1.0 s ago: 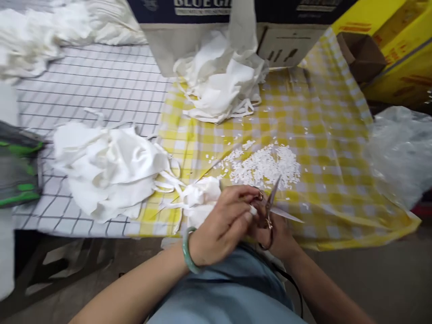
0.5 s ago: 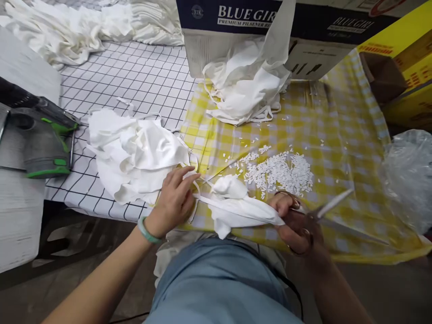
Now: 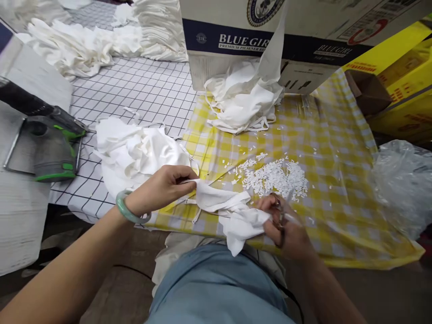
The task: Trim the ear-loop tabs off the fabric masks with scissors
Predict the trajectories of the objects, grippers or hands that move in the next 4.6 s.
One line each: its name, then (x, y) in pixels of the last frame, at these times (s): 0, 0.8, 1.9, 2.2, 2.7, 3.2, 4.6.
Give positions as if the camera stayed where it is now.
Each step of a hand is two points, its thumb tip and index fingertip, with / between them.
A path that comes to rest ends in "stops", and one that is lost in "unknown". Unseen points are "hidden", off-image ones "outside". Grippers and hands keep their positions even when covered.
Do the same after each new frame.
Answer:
metal scissors with copper handles: (263, 195) (209, 166) (250, 200) (251, 200) (262, 199) (279, 188) (228, 207)
white fabric mask: (231, 212) (215, 215) (247, 218) (248, 219) (251, 219) (247, 216) (219, 214)
left hand: (199, 184)/(198, 190) (195, 184)/(203, 198) (241, 188)/(245, 203) (245, 189)/(249, 204) (261, 185)/(264, 200) (248, 186)/(249, 201) (211, 180)/(215, 193)

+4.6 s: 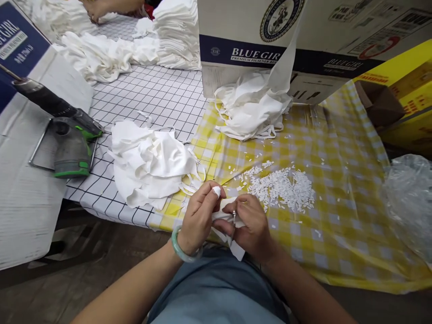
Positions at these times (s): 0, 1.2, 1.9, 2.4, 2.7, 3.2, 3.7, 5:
metal scissors with copper handles: (234, 213) (243, 200) (244, 202) (263, 199) (238, 205) (240, 205) (240, 202) hidden
white fabric mask: (226, 221) (239, 227) (240, 227) (229, 218) (233, 230) (236, 231) (237, 228) outside
left hand: (219, 186)/(222, 199) (233, 191)/(231, 207) (232, 192)/(234, 206) (215, 184)/(217, 199) (227, 191)/(227, 209) (228, 191)/(228, 208) (227, 190)/(230, 204) unknown
right hand: (223, 215)/(226, 214) (241, 198)/(254, 212) (245, 197)/(255, 212) (245, 202)/(258, 202) (233, 205)/(248, 213) (244, 203)/(248, 215) (243, 200)/(249, 213) unknown

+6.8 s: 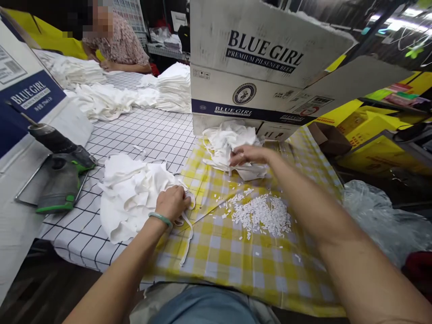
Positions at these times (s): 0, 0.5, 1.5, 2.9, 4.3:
metal scissors with copper handles: (245, 132) (240, 133) (277, 160) (214, 204) (234, 239)
white fabric mask: hidden hidden hidden (143, 200) (202, 212)
left hand: (187, 196)/(185, 200) (211, 185)/(208, 185) (248, 163)/(254, 152) (155, 221)/(159, 221) (227, 225)/(230, 236)
right hand: (230, 161)/(234, 156) (237, 145)/(243, 130) (271, 166)/(281, 160) (186, 221)/(199, 212) (221, 252)/(238, 245)

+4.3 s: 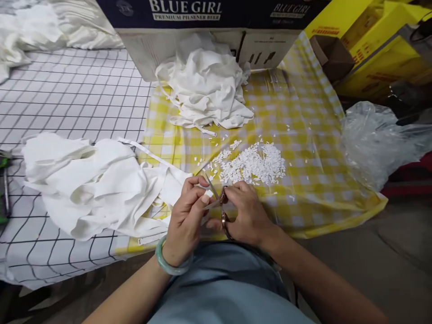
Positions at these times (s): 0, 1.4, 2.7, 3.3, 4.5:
metal scissors with copper handles: (221, 203) (239, 207) (189, 204) (174, 196) (209, 214)
white fabric mask: (169, 187) (190, 187) (136, 208) (157, 238) (145, 214)
left hand: (207, 193)/(213, 205) (232, 193)/(232, 209) (165, 195)/(180, 209) (153, 216)/(171, 217) (187, 212)/(199, 221)
right hand: (207, 221)/(226, 208) (226, 214)/(248, 220) (161, 209)/(174, 211) (165, 205)/(163, 196) (194, 240)/(220, 223)

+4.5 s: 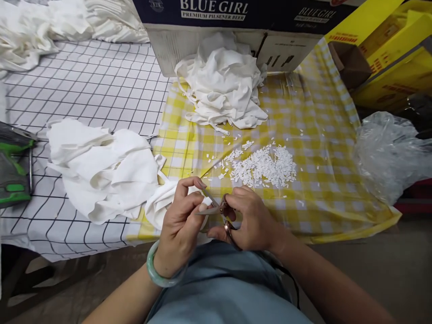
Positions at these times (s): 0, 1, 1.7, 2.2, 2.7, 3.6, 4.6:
metal scissors with copper handles: (222, 210) (252, 211) (206, 215) (263, 30) (160, 168) (204, 221) (131, 203)
white fabric mask: (165, 202) (188, 202) (173, 220) (232, 67) hidden hidden hidden
white fabric mask: hidden hidden hidden hidden (117, 174) (120, 187) (10, 171)
left hand: (205, 205)/(216, 214) (245, 199)/(247, 213) (181, 220)/(192, 199) (210, 95)/(215, 72) (129, 201)/(135, 198) (149, 205)/(152, 199) outside/(45, 260)
right hand: (207, 234)/(232, 220) (243, 216)/(261, 229) (189, 228)/(194, 217) (254, 41)/(268, 34) (161, 183)/(167, 174) (190, 225)/(187, 226) (104, 189)/(95, 196)

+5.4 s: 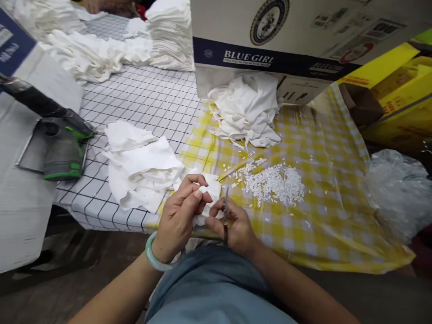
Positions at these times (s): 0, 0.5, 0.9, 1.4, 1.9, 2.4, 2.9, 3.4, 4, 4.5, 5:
metal scissors with copper handles: (225, 212) (247, 215) (247, 214) (251, 213) (286, 205) (244, 200) (233, 183) (227, 202) (231, 210) (233, 211) (241, 213)
white fabric mask: (206, 193) (215, 186) (218, 186) (221, 186) (222, 187) (213, 198) (214, 197) (208, 211) (224, 193) (226, 194) (230, 191)
left hand: (203, 190)/(211, 204) (239, 202)/(241, 218) (240, 203)/(243, 216) (247, 202)/(249, 215) (261, 207)/(262, 219) (205, 164)/(207, 167) (205, 190)/(212, 199) (214, 191)/(223, 203) (219, 200)/(219, 215) (222, 202)/(225, 216) (231, 201)/(233, 215)
right hand: (204, 220)/(212, 218) (232, 229)/(252, 228) (234, 227)/(252, 227) (242, 223)/(258, 229) (268, 208)/(275, 216) (227, 199)/(235, 194) (217, 178)/(217, 178) (209, 205)/(214, 205) (215, 226)/(240, 222) (216, 226)/(242, 224) (227, 223)/(251, 229)

